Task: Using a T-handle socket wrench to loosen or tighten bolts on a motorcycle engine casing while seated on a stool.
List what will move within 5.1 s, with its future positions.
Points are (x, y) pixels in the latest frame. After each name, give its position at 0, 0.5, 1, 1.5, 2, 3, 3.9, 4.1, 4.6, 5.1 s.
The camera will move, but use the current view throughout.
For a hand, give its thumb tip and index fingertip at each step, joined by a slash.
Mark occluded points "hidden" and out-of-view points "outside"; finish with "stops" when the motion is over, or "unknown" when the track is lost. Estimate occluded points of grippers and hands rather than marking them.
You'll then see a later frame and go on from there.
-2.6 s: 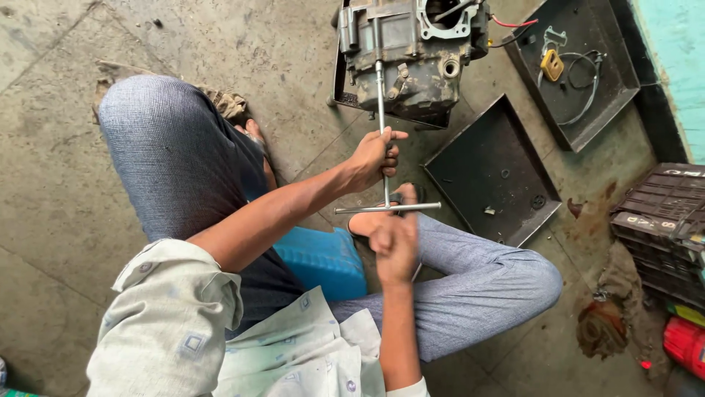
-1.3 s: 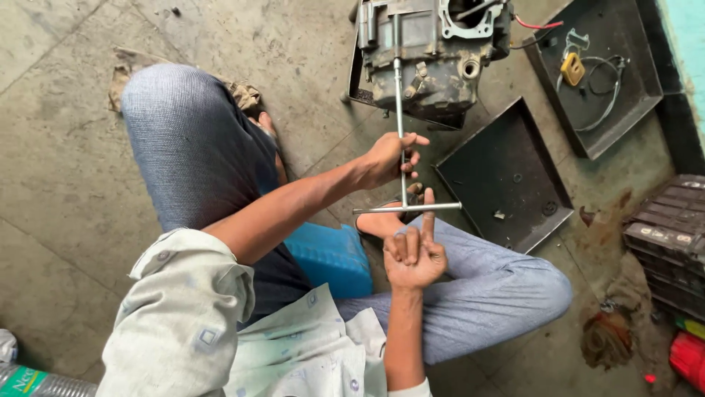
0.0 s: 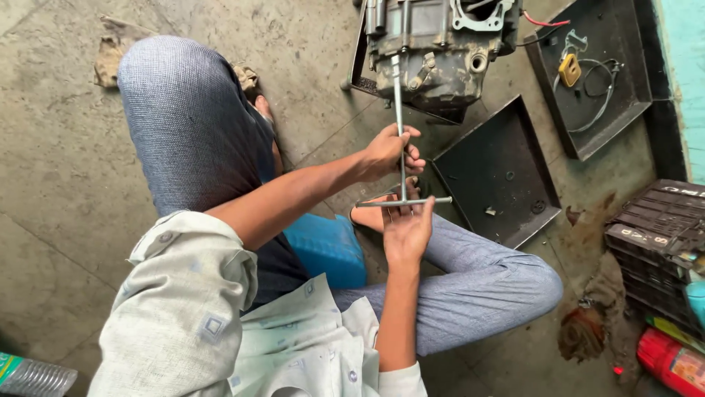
steel T-handle socket wrench: (401, 132) (400, 130) (397, 129) (396, 129) (394, 130) (392, 135) (391, 136) (393, 135) (389, 136) (384, 134)
left hand: (408, 130)/(417, 133) (407, 134)/(416, 135) (403, 133)/(412, 135) (401, 130)/(410, 132) (402, 125)/(412, 130) (398, 118)/(410, 129) (399, 111)/(411, 120) (399, 111)/(411, 120) (399, 109)/(409, 119) (395, 106)/(405, 116)
right hand: (433, 198)/(413, 185) (396, 188)/(399, 173) (396, 187)/(397, 173) (391, 185)/(396, 168) (418, 214)/(410, 214) (407, 228)/(407, 196) (403, 227)/(397, 204) (381, 236)/(372, 203) (367, 226)/(358, 203) (377, 217)/(358, 212)

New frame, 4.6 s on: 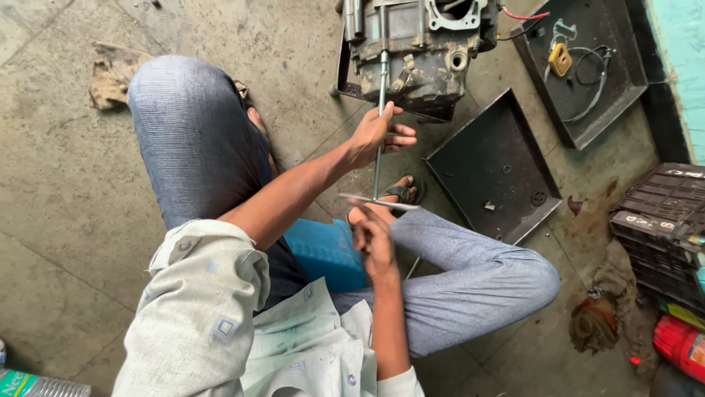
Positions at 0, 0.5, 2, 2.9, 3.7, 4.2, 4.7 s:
left hand: (389, 101)/(400, 110) (385, 98)/(396, 107) (401, 134)/(402, 130) (401, 130)/(398, 122) (400, 126)/(397, 117) stops
right hand: (365, 221)/(355, 198) (375, 211)/(356, 208) (394, 207)/(373, 185) (375, 217)/(373, 213) (389, 213)/(389, 187) (386, 223)/(373, 194) (381, 212)/(383, 188)

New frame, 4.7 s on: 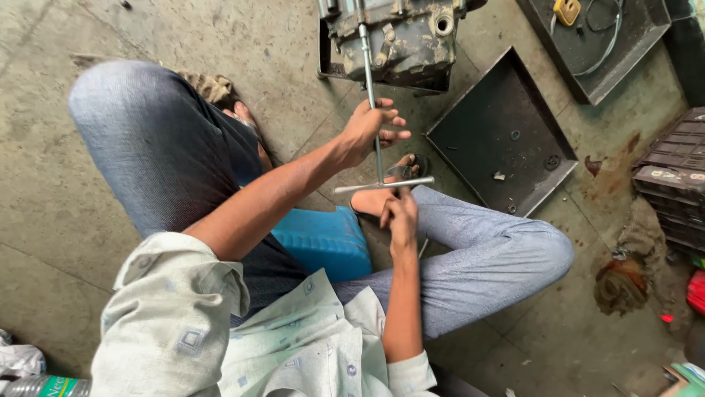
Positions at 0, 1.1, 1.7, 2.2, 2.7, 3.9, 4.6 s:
left hand: (391, 112)/(389, 103) (386, 107)/(391, 101) (386, 107)/(390, 110) (388, 108)/(393, 108) (384, 103)/(389, 104) (378, 102)/(390, 112) (375, 102)/(384, 105)
right hand: (386, 203)/(386, 178) (377, 206)/(372, 179) (375, 187)/(388, 168) (388, 176)/(383, 160) (392, 173)/(381, 159) (383, 193)/(394, 178) (351, 213)/(348, 186)

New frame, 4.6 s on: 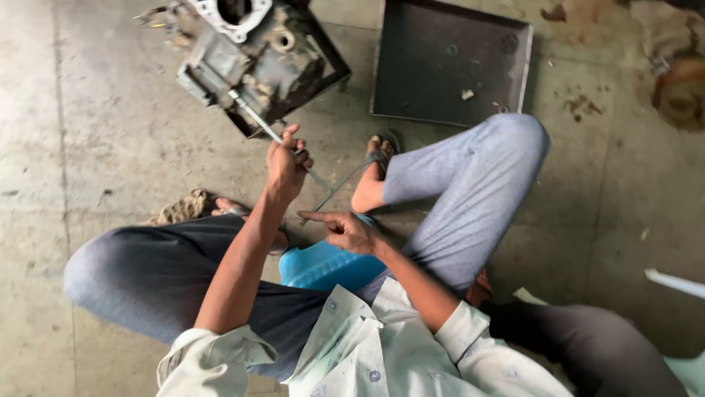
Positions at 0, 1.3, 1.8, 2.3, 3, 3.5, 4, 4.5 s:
left hand: (283, 133)/(294, 128) (313, 149)/(304, 139) (313, 146)/(304, 136) (303, 138)/(302, 138) (290, 135)/(292, 137) stops
right hand: (330, 228)/(314, 210) (344, 194)/(330, 155) (336, 216)/(321, 207) (337, 215)/(326, 225) (333, 228)/(323, 219) (346, 229)/(336, 220) (353, 205)/(343, 188) (339, 213)/(331, 191)

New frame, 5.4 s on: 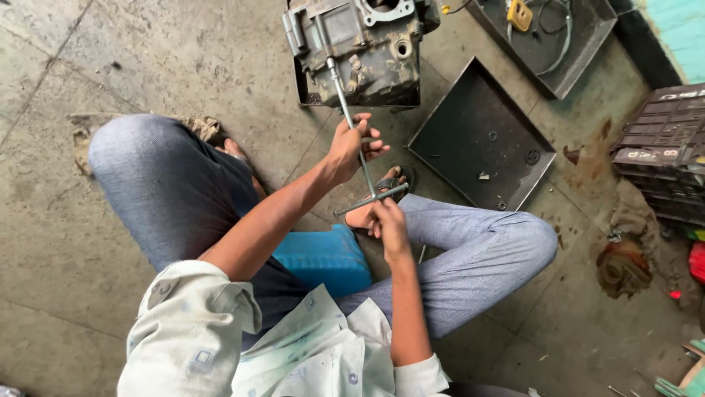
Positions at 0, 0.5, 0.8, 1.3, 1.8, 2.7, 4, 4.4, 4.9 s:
steel T-handle socket wrench: (352, 130) (357, 121) (357, 116) (356, 121) (362, 122) (352, 120) (351, 120) (352, 121) (342, 120)
left hand: (364, 120)/(368, 116) (375, 140)/(370, 129) (381, 134)/(373, 124) (383, 133)/(373, 123) (385, 130)/(377, 118) (378, 123)/(368, 116) (374, 117)/(363, 107) (363, 114)/(363, 110) (344, 110)/(350, 111)
right hand: (377, 202)/(368, 202) (369, 192)/(371, 195) (379, 189)/(397, 173) (381, 202)/(393, 186) (380, 194)/(369, 191) (375, 191)/(386, 177) (396, 200)/(382, 174) (392, 196)/(391, 192) (354, 83)/(356, 78)

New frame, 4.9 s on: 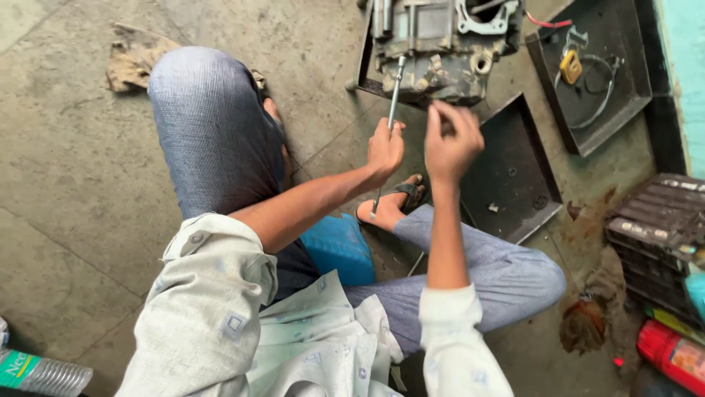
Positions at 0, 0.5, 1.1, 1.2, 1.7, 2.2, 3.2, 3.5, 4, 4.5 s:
steel T-handle socket wrench: (389, 132) (371, 130) (371, 129) (371, 129) (374, 130) (375, 128) (372, 145) (373, 144) (408, 137) (446, 144)
dark engine casing bolt: (404, 54) (412, 54) (413, 55) (413, 56) (414, 56) (414, 57) (459, 200) (467, 202) (512, 159) (512, 159)
left hand: (396, 125)/(399, 127) (376, 117)/(379, 120) (377, 119)/(378, 122) (377, 120)/(378, 123) (379, 119)/(380, 122) (380, 119)/(381, 122) (379, 138)/(380, 141) (380, 136)/(382, 141) (412, 128)/(414, 133) (455, 141)/(446, 141)
right hand: (434, 108)/(437, 105) (405, 55)/(418, 56) (409, 54)/(419, 61) (410, 57)/(418, 62) (408, 57)/(419, 49) (411, 60)/(414, 58) (460, 201)/(464, 201) (464, 202)/(468, 197) (401, 221)/(424, 176) (435, 195)/(433, 188)

